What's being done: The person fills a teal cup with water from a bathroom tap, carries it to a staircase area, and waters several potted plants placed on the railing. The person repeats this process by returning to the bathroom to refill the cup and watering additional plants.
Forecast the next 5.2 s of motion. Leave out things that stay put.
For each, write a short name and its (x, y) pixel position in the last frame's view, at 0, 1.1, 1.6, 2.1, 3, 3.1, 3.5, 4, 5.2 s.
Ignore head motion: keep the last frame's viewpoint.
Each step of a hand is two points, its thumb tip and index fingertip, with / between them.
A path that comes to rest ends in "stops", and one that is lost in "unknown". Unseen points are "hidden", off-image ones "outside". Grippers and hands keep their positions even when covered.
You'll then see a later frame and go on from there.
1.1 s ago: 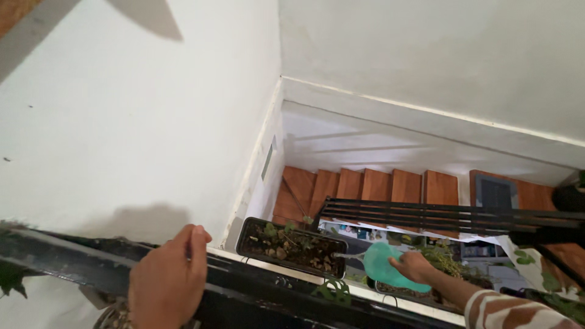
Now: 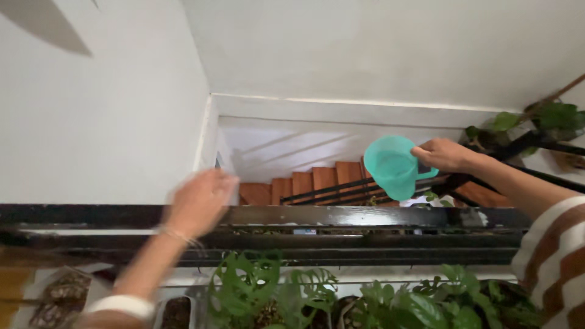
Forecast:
teal plastic cup with handle: (394, 166) (384, 211) (376, 219) (375, 219) (407, 223) (405, 224) (390, 222) (400, 223) (442, 230)
left hand: (231, 179)/(225, 182) (316, 184)/(305, 201) (313, 186)/(303, 203) (313, 186)/(304, 201) (311, 188)/(297, 197) (310, 188)/(296, 198) (311, 187)/(298, 201) (307, 190)/(295, 203) (251, 210)/(253, 219)
right hand: (412, 150)/(416, 156) (384, 203)/(401, 209) (374, 212)/(391, 217) (372, 212)/(391, 220) (403, 216)/(423, 224) (401, 216)/(419, 224) (387, 215)/(406, 223) (397, 216)/(416, 224) (442, 225)/(463, 230)

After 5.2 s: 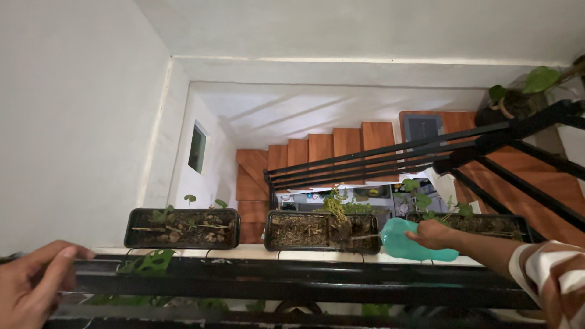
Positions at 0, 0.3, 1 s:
right hand: (406, 233)/(429, 244) (403, 232)/(424, 243) (396, 225)/(416, 239)

